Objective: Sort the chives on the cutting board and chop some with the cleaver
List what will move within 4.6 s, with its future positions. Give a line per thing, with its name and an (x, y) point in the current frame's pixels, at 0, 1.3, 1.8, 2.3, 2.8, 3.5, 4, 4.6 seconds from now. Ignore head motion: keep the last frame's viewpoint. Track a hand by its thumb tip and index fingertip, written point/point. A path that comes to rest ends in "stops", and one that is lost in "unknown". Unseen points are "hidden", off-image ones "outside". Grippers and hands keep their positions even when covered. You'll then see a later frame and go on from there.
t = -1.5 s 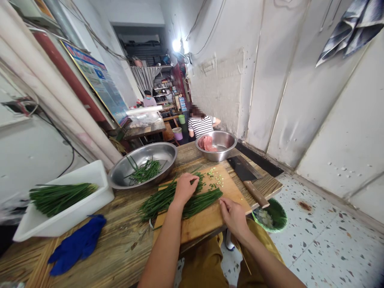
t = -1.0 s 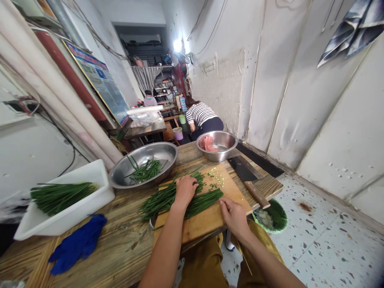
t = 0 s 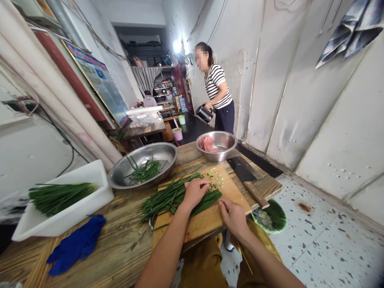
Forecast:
left hand: (208, 185)/(211, 186) (209, 185)/(211, 185) (209, 191)/(214, 190) (200, 185)/(200, 184) (198, 183)/(200, 185) (209, 185)/(211, 188) stops

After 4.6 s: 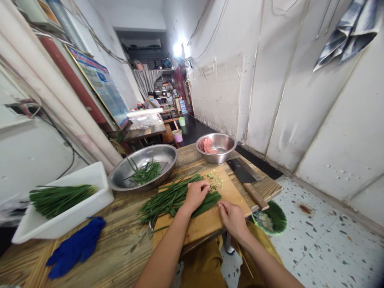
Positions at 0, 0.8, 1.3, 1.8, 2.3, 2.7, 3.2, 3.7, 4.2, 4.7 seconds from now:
left hand: (208, 187)/(211, 190) (207, 187)/(210, 190) (208, 187)/(210, 190) (208, 187)/(211, 190) (202, 183)/(205, 185) (199, 189)/(200, 189) (204, 186)/(206, 187) (208, 187)/(210, 189) stops

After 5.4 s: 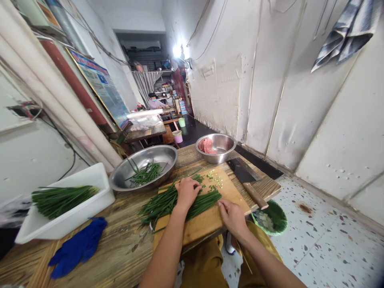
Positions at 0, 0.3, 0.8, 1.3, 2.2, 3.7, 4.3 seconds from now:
left hand: (201, 186)/(200, 186) (200, 186)/(201, 188) (200, 189)/(202, 190) (201, 189)/(201, 188) (205, 186)/(210, 182) (209, 188)/(211, 190) (207, 193)/(214, 194)

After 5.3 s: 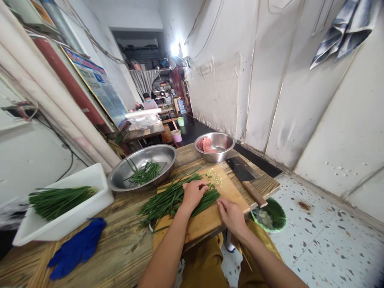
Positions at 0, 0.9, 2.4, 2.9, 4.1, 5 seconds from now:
left hand: (206, 186)/(208, 187) (209, 189)/(210, 189) (197, 187)/(199, 188) (200, 187)/(202, 188) (207, 186)/(208, 187) (209, 188)/(210, 189)

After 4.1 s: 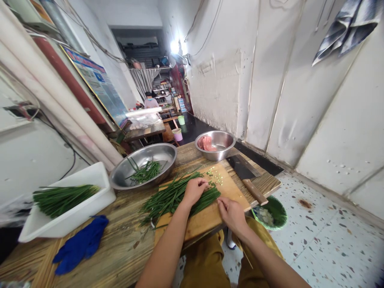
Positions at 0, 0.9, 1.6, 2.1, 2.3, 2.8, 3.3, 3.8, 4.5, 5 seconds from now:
left hand: (207, 184)/(209, 185) (209, 186)/(211, 187) (201, 191)/(200, 192) (197, 183)/(199, 180) (195, 184)/(201, 183) (198, 190)/(199, 190) (198, 187)/(199, 186) (198, 184)/(200, 183) (201, 181)/(205, 182) (207, 184)/(210, 187)

